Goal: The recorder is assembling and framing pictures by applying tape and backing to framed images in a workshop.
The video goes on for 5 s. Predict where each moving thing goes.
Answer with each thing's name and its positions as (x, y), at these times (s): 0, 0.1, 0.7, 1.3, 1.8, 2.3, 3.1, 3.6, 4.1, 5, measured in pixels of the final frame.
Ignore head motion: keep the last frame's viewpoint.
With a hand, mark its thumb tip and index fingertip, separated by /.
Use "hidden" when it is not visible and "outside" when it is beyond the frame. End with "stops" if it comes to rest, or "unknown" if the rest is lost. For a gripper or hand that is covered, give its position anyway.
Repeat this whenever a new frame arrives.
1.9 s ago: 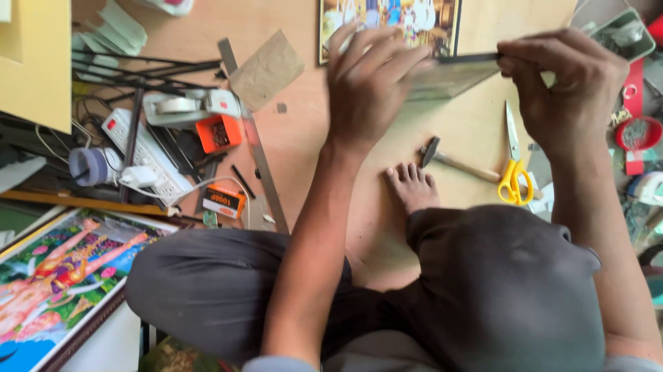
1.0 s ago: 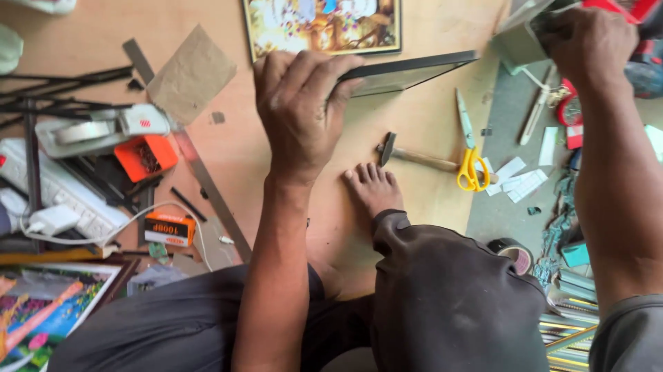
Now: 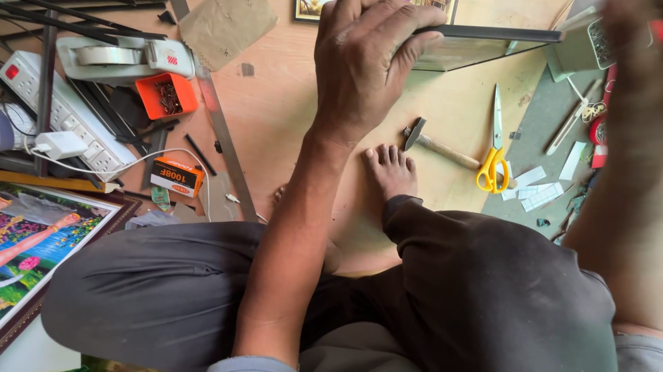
black-framed blue family picture: (471, 45) (468, 40) (442, 39) (442, 39) (449, 32) (462, 30) (464, 35) hidden hidden outside
wooden-handled hammer: (445, 151) (445, 151) (445, 151) (445, 151) (445, 151) (471, 155) (563, 49) (560, 56) (506, 145) (466, 213)
left hand: (440, 35)/(437, 11) (447, 31)/(442, 9) (445, 26)/(437, 2) (449, 30)/(441, 15) (437, 26)/(416, 1) (448, 22)/(440, 7) (447, 19)/(413, 9) unknown

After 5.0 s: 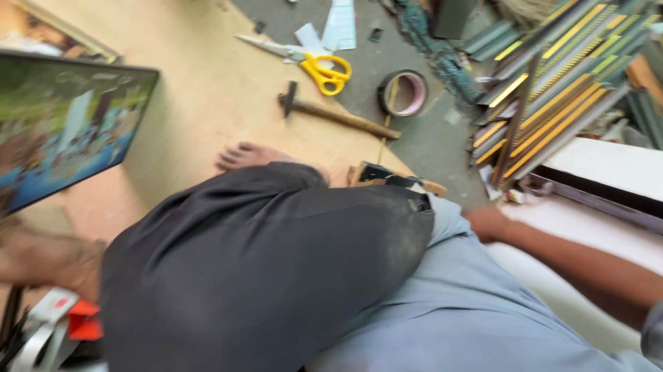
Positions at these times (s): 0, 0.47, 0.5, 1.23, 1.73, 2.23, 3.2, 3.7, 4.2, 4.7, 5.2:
black-framed blue family picture: (64, 124) (93, 151) (98, 159) (186, 119) (184, 120) (181, 120) (266, 140) (273, 136) (239, 158) (205, 154) (205, 154)
handful of black plastic corner pieces: hidden hidden hidden hidden hidden hidden hidden hidden hidden outside (242, 63)
left hand: (119, 160)/(120, 164) outside outside (118, 195)/(34, 209) outside (232, 335)/(233, 330) outside unknown
right hand: (462, 231)/(462, 223) (459, 153)/(455, 145) (453, 145)/(448, 138) (324, 119)/(317, 117) unknown

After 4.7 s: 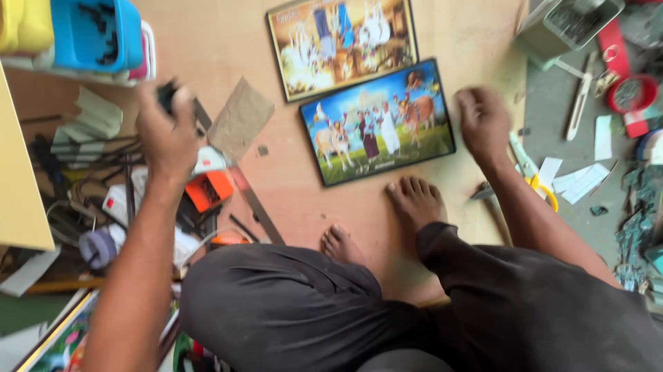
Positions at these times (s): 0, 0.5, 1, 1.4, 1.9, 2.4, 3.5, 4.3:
black-framed blue family picture: (377, 122) (377, 122) (377, 122) (377, 122) (377, 122) (377, 112) (332, 134) (312, 133)
handful of black plastic corner pieces: (168, 97) (503, 99) (497, 79) stops
left hand: (185, 89)/(174, 84) (511, 83)/(499, 76) (310, 111)/(296, 100) (357, 121)/(318, 100) (446, 149)/(427, 108) (318, 129)/(300, 125) (408, 140)/(396, 120) (384, 122)/(372, 114)
right hand: (462, 94)/(460, 98) (528, 70)/(494, 78) (527, 83)/(540, 52) (467, 108)/(472, 99) (474, 110)/(478, 102) (453, 128)/(460, 114) (435, 117)/(435, 101) (496, 87)/(498, 80)

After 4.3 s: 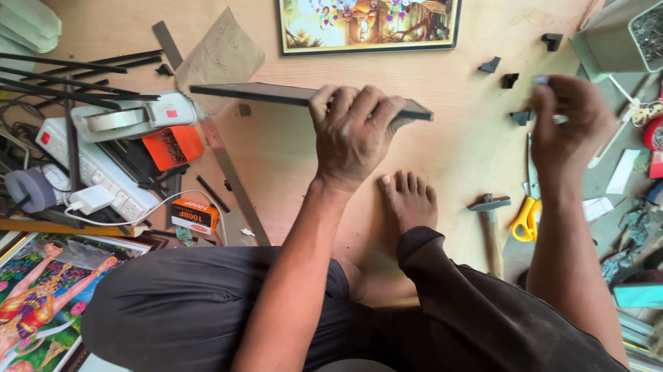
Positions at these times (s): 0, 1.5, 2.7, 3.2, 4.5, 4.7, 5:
black-framed blue family picture: (307, 98) (304, 100) (321, 97) (314, 97) stops
single black plastic corner piece: (542, 82) (409, 120) (430, 118) (424, 110) (414, 111) (422, 108) (421, 106)
left hand: (410, 116)/(399, 103) (426, 123)/(400, 107) (409, 112)/(420, 104) (424, 116)/(411, 98) (428, 113)/(411, 104) (431, 110)/(409, 101) (434, 110)/(408, 102)
right hand: (538, 95)/(544, 88) (615, 76)/(608, 68) (639, 50)/(616, 59) (441, 106)/(447, 104) (422, 109)/(423, 105) (440, 113)/(441, 106) (517, 188)/(527, 179)

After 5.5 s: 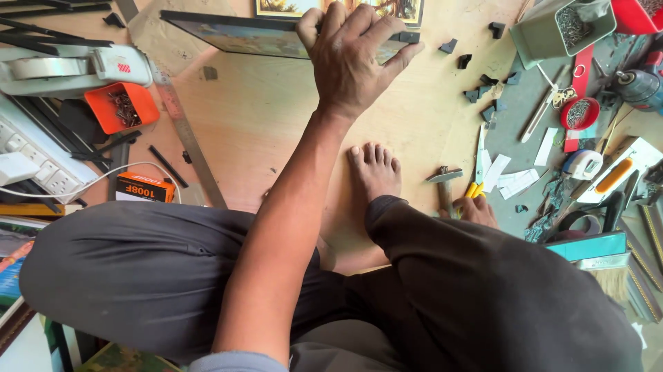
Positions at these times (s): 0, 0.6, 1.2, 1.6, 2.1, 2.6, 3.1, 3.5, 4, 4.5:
black-framed blue family picture: (288, 36) (293, 38) (294, 34) (294, 22) (299, 16) (293, 21) (299, 19) (460, 26) (466, 34) (428, 41)
wooden-handled hammer: (446, 196) (496, 106) (518, 57) (465, 159) (468, 165) stops
single black plastic corner piece: (409, 37) (413, 38) (416, 37) (420, 17) (430, 14) hidden hidden hidden hidden hidden
left hand: (421, 43)/(401, 26) (427, 41)/(404, 20) (429, 36)/(405, 7) (419, 32)/outside outside/(410, 5) (436, 8)/(404, 8) (401, 16)/outside (418, 14)/outside (399, 40)/(399, 11) (377, 35)/(385, 5)
right hand: (440, 214)/(457, 206) (506, 130)/(518, 91) (506, 110)/(514, 78) (464, 176)/(476, 158) (626, 16)/(618, 7) (618, 22)/(618, 17) (645, 30)/(630, 16) outside outside (422, 11)/(437, 6)

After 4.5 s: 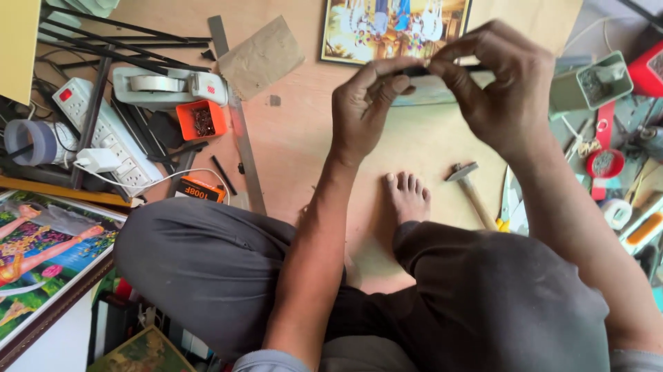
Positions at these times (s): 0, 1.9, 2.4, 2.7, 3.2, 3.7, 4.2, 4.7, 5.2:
black-framed blue family picture: (440, 85) (448, 64) (450, 64) (448, 68) (462, 56) (470, 60) (461, 63) (465, 59) (400, 57)
wooden-handled hammer: (474, 196) hidden hidden hidden (527, 37) (519, 50) (485, 47) (476, 58) (471, 169)
left hand: (402, 79)/(408, 60) (402, 34)/(401, 37) (401, 36)/(401, 39) (398, 43)/(397, 43) (405, 48)/(399, 48) (416, 51)/(415, 48) (409, 54)/(407, 41) (409, 55)/(405, 41) (378, 24)/outside

